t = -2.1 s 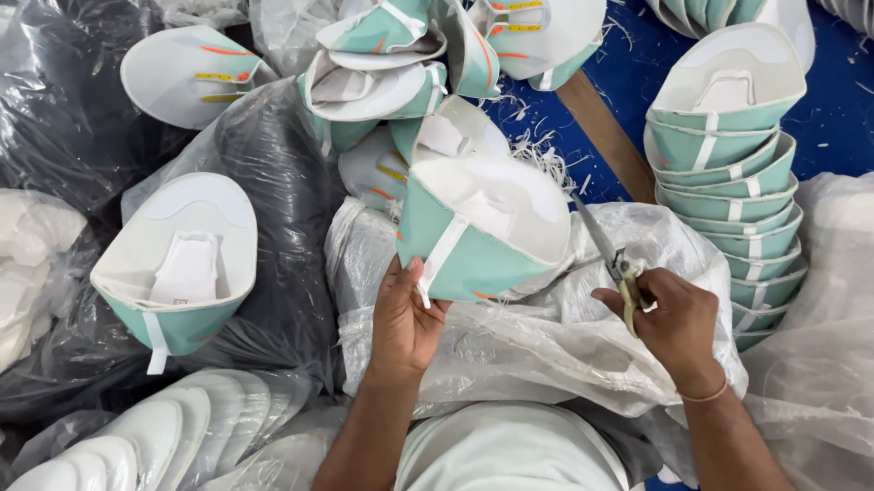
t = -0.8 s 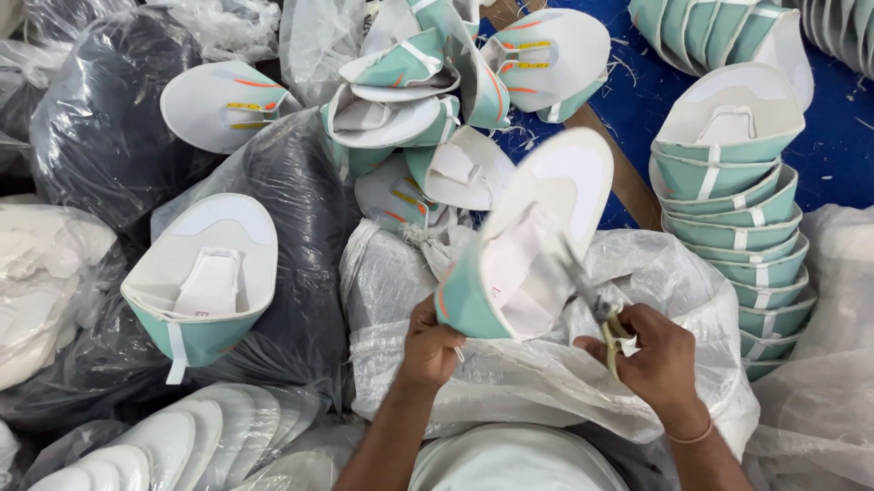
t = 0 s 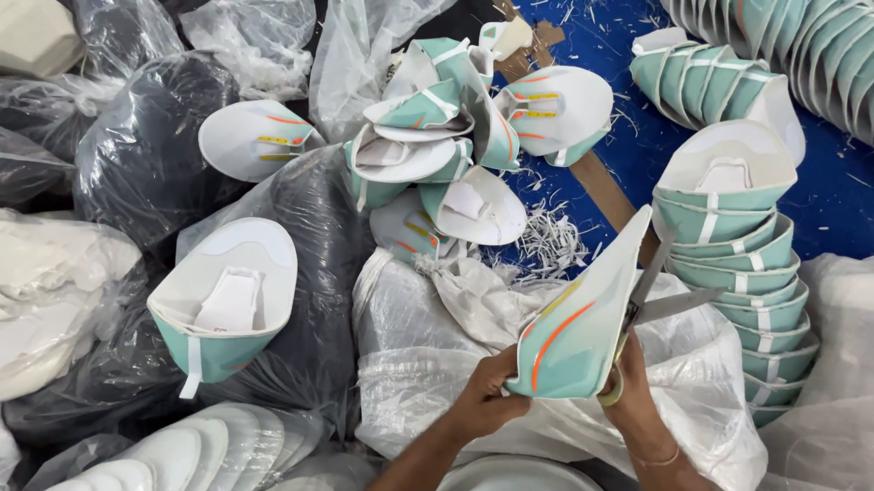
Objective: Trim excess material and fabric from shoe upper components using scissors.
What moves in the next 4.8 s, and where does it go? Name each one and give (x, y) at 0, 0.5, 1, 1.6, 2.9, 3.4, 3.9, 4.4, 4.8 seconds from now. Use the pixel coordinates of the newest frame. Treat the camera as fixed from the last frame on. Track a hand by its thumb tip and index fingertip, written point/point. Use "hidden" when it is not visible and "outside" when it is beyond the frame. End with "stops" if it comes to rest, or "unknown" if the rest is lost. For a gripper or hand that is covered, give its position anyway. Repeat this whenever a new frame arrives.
mint and white shoe upper: (580, 321) (573, 303) (567, 303) (536, 327) (478, 298) (477, 303) (466, 304) (484, 303) (551, 345)
scissors with brass handles: (634, 311) (666, 312) (626, 317) (632, 302) (580, 348) (581, 347) (594, 346) (610, 336) (695, 321)
left hand: (520, 401)/(550, 353) (495, 339)/(469, 306) (556, 345)/(538, 306) (582, 349)/(573, 319) (498, 293)/(491, 277) (500, 324)/(495, 311) (493, 301)/(491, 284) (502, 295)/(520, 286) (543, 322)/(592, 329)
right hand: (585, 351)/(605, 308) (601, 346)/(613, 324) (580, 345)/(595, 329) (577, 323)/(601, 296) (571, 401)/(616, 364) (571, 385)/(618, 364) (588, 379)/(625, 377) (592, 365)/(624, 369) (621, 342)/(634, 327)

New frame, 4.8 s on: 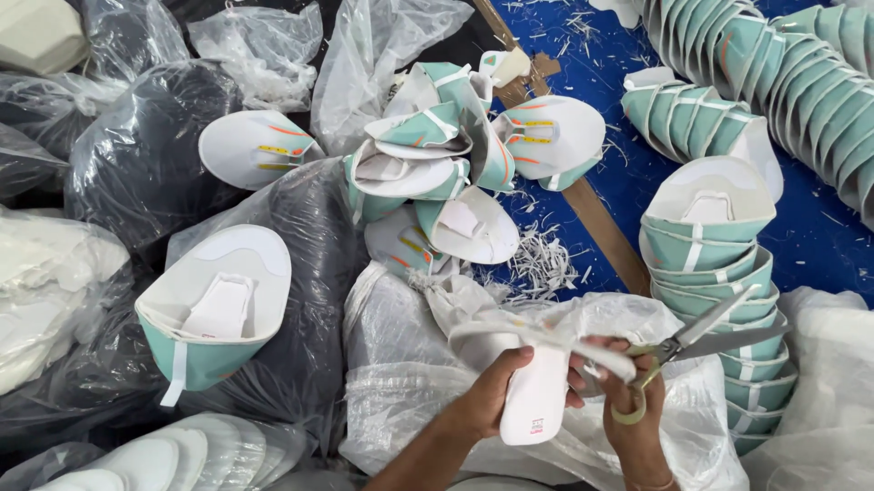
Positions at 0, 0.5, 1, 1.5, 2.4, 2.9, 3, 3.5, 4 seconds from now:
mint and white shoe upper: (533, 371) (556, 360) (631, 346) (605, 358) (567, 341) (564, 328) (560, 328) (590, 335) (577, 343)
scissors with brass handles: (669, 351) (697, 383) (785, 376) (732, 364) (709, 342) (534, 392) (531, 396) (588, 379) (573, 365)
left hand: (525, 348)/(573, 356) (527, 343)/(524, 344) (463, 318)/(452, 301) (554, 419)/(559, 362) (499, 376)/(509, 345) (515, 372)/(525, 334) (522, 379)/(527, 341) (547, 381)/(543, 349) (511, 370)/(508, 355)
right hand: (600, 369)/(612, 355) (619, 383)/(635, 380) (646, 391)/(699, 365) (672, 362)/(649, 335) (644, 372)/(645, 358) (531, 424)/(550, 402) (529, 422)/(542, 393) (550, 408)/(558, 384) (545, 398)/(555, 380)

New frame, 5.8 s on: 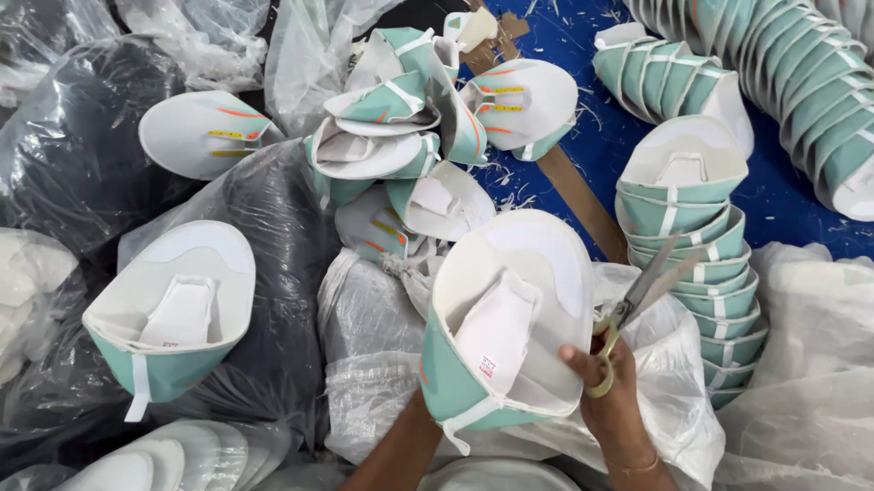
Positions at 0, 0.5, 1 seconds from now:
scissors with brass handles: (621, 314) (631, 327) (582, 343)
right hand: (567, 343)/(573, 322) (566, 353)/(577, 329) (569, 391)/(599, 357)

